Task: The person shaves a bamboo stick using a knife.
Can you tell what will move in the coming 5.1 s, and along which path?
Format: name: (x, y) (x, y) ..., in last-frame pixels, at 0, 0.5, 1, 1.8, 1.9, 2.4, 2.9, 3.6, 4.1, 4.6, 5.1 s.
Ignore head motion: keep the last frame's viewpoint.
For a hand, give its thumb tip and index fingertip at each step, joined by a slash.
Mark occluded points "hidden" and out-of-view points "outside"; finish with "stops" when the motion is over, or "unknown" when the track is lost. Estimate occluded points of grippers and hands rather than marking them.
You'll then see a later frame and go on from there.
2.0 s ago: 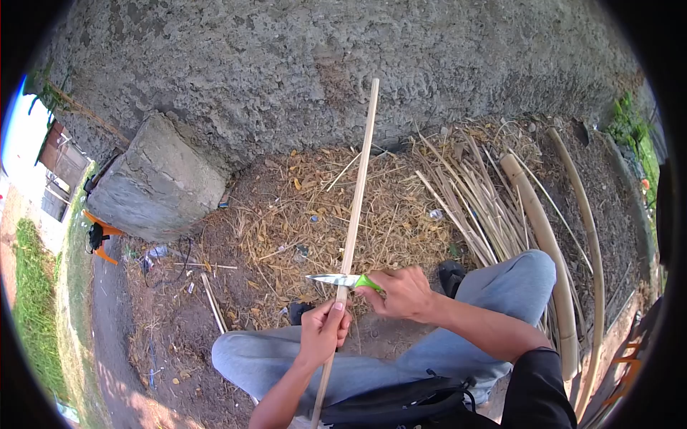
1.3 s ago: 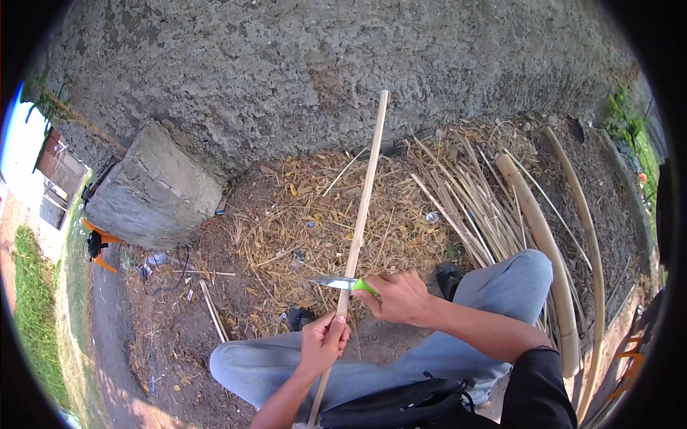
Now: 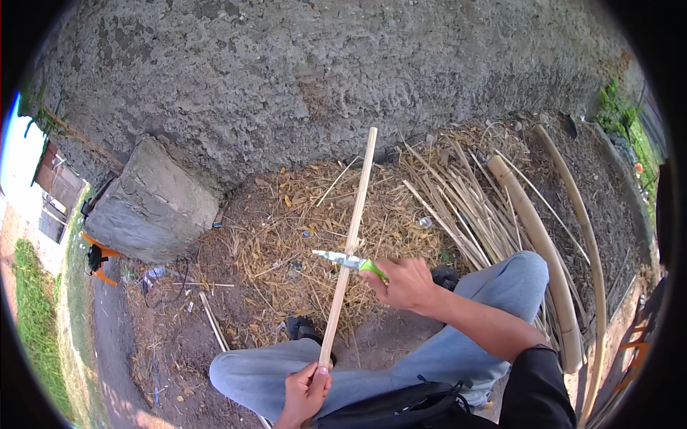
long flat bamboo strip: (338, 300) (339, 312) (341, 312) (329, 298) (328, 300) (333, 308) (334, 318) (337, 318) (322, 317) (320, 314) (307, 331)
green-handled knife: (360, 264) (406, 198) (375, 239) (367, 252) (367, 251) (366, 260) (381, 227) (414, 192) (424, 201) (422, 203) (365, 236)
left hand: (324, 365)/(332, 366) (318, 389)/(324, 399) (316, 392)/(322, 398) (306, 394)/(312, 401) (308, 394)/(313, 404) (307, 397)/(311, 407) (306, 409)/(311, 413) (296, 415)/(301, 414) (292, 402)/(295, 410) (291, 401)/(296, 409) (284, 421)/(286, 426)
right hand: (368, 258)/(381, 258) (404, 206)/(413, 214) (377, 250)/(386, 254) (371, 262)/(389, 262) (371, 263)/(388, 263) (376, 252)/(390, 254) (389, 227)/(401, 232) (412, 197)/(421, 211) (427, 206)/(420, 233) (426, 207)/(419, 230) (366, 246)/(379, 246)

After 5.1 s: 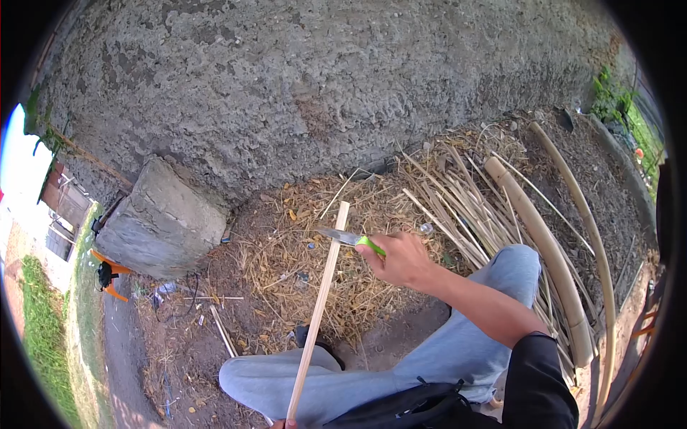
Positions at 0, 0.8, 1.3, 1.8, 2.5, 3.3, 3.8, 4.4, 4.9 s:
long flat bamboo strip: (312, 335) (345, 335) (339, 344) (326, 337) (328, 342) (322, 342) (319, 340) stops
green-handled knife: (360, 240) (403, 218) (397, 217) (367, 240) (398, 207) (377, 219) (359, 247) (361, 246) (377, 223)
left hand: (291, 421)/(293, 427) (302, 414)/(302, 421) (369, 284)/(360, 273) (339, 285)/(349, 291) (340, 298)/(348, 306) (334, 296)/(344, 304) (332, 295)/(339, 302) (329, 293)/(336, 299) (326, 294)/(331, 300)
right hand: (360, 249)/(374, 249) (380, 234)/(379, 241) (379, 227)/(378, 238) (367, 246)/(383, 248) (388, 214)/(403, 224) (373, 231)/(388, 235) (363, 249)/(380, 251) (361, 254)/(377, 253) (378, 226)/(387, 233)

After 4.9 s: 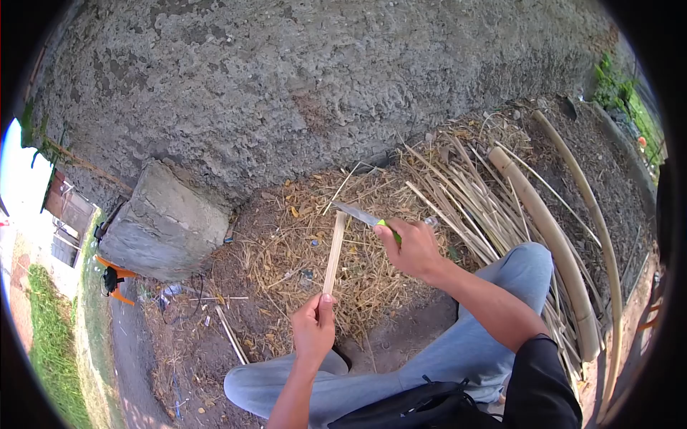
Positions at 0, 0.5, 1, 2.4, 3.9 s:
long flat bamboo strip: (317, 343) (320, 348) (322, 345) (327, 346) (285, 337)
green-handled knife: (378, 222) (408, 191) (390, 216) (382, 243) (401, 220)
left hand: (327, 297)/(333, 303) (331, 301)/(338, 307) (331, 296)/(337, 304) (347, 292)/(358, 299) (278, 396)/(265, 386)
right hand: (379, 226)/(389, 233) (406, 196)/(419, 211) (384, 222)/(398, 231) (361, 255)/(366, 263) (388, 229)/(383, 239)

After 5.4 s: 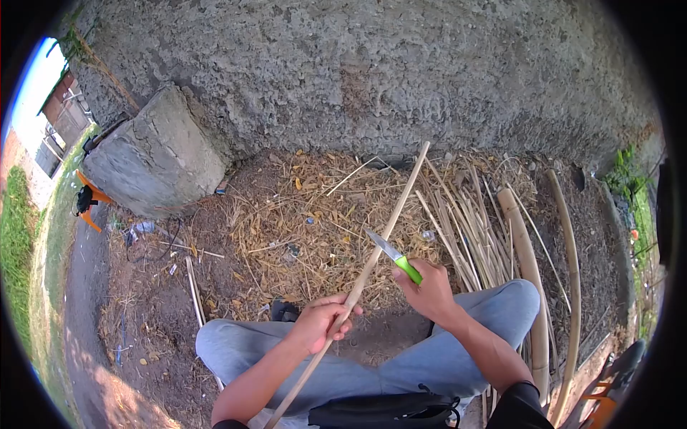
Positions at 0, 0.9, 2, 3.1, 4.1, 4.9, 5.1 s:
long flat bamboo strip: (356, 290) (341, 275) (363, 276) (367, 269) (364, 264) (373, 280) (371, 282)
green-handled knife: (397, 257) (363, 298) (382, 254) (393, 241) (381, 271) (426, 228) (409, 248)
left hand: (346, 306)/(359, 297) (334, 289)/(347, 297) (358, 291)/(366, 297) (351, 306)/(362, 309) (346, 308)/(355, 310) (349, 322)/(359, 325) (345, 329)/(354, 331)
right hand: (397, 273)/(405, 272) (369, 304)/(375, 301) (381, 263)/(394, 267) (392, 250)/(403, 253) (381, 279)/(394, 278) (424, 235)/(433, 238) (409, 256)/(419, 256)

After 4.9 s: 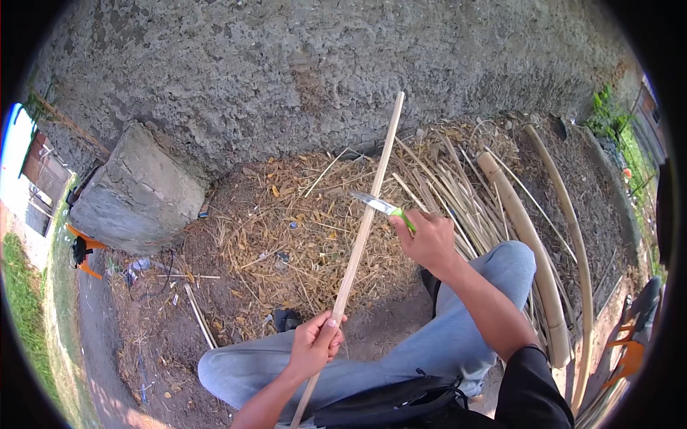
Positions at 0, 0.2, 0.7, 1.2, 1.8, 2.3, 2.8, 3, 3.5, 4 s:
long flat bamboo strip: (350, 273) (349, 276) (336, 304) (326, 306) (330, 312) (303, 286) (338, 267) (342, 262) (333, 259) (331, 271)
green-handled knife: (394, 211) (380, 235) (391, 216) (372, 256) (428, 192) (353, 295) (355, 270) (338, 309) (355, 263) (352, 261)
left hand: (334, 319)/(346, 321) (332, 327)/(342, 328) (314, 393)/(322, 388) (297, 403)/(305, 401) (287, 411)/(295, 405) (297, 350)/(305, 349) (331, 322)/(338, 329) (334, 320)/(340, 321) (331, 316)/(335, 314) (330, 324)/(332, 324)
right hand: (392, 218)/(405, 219) (380, 243)/(392, 241) (390, 228)/(401, 229) (379, 256)/(391, 252) (423, 202)/(432, 210) (359, 299)/(367, 293) (352, 292)/(363, 286) (344, 315)/(356, 308) (351, 282)/(365, 277) (353, 273)/(364, 272)

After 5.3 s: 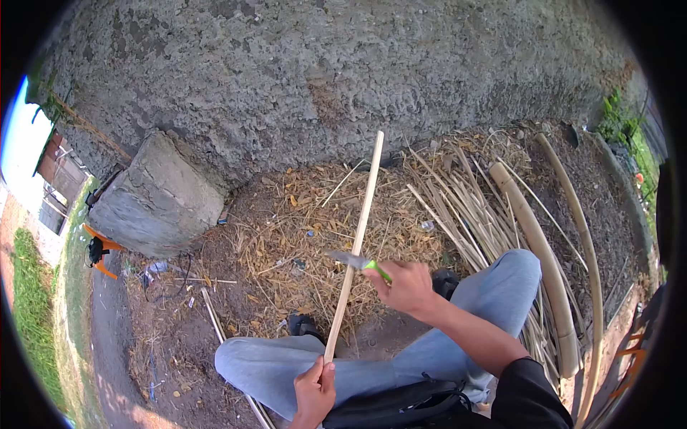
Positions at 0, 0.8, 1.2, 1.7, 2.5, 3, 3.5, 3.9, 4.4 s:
long flat bamboo strip: (345, 294) (330, 302) (331, 310) (345, 335) (332, 325) (333, 292) (342, 281) (341, 276) (348, 289)
green-handled knife: (366, 264) (364, 284) (365, 292) (414, 219) (429, 222) (350, 312) (355, 282) (348, 300) (372, 247)
left hand: (331, 365)/(327, 358) (299, 393)/(295, 383) (298, 398)/(298, 397) (298, 412)/(298, 412) (295, 403)/(295, 400) (327, 328)/(336, 329) (338, 318)/(346, 320) (337, 319)/(346, 320) (341, 330)/(349, 331)
right hand: (367, 274)/(380, 276) (367, 290)/(380, 287) (371, 290)/(385, 287) (413, 222)/(425, 231) (430, 216)/(426, 239) (352, 319)/(361, 314) (357, 290)/(367, 290) (351, 297)/(364, 295) (366, 263)/(379, 263)

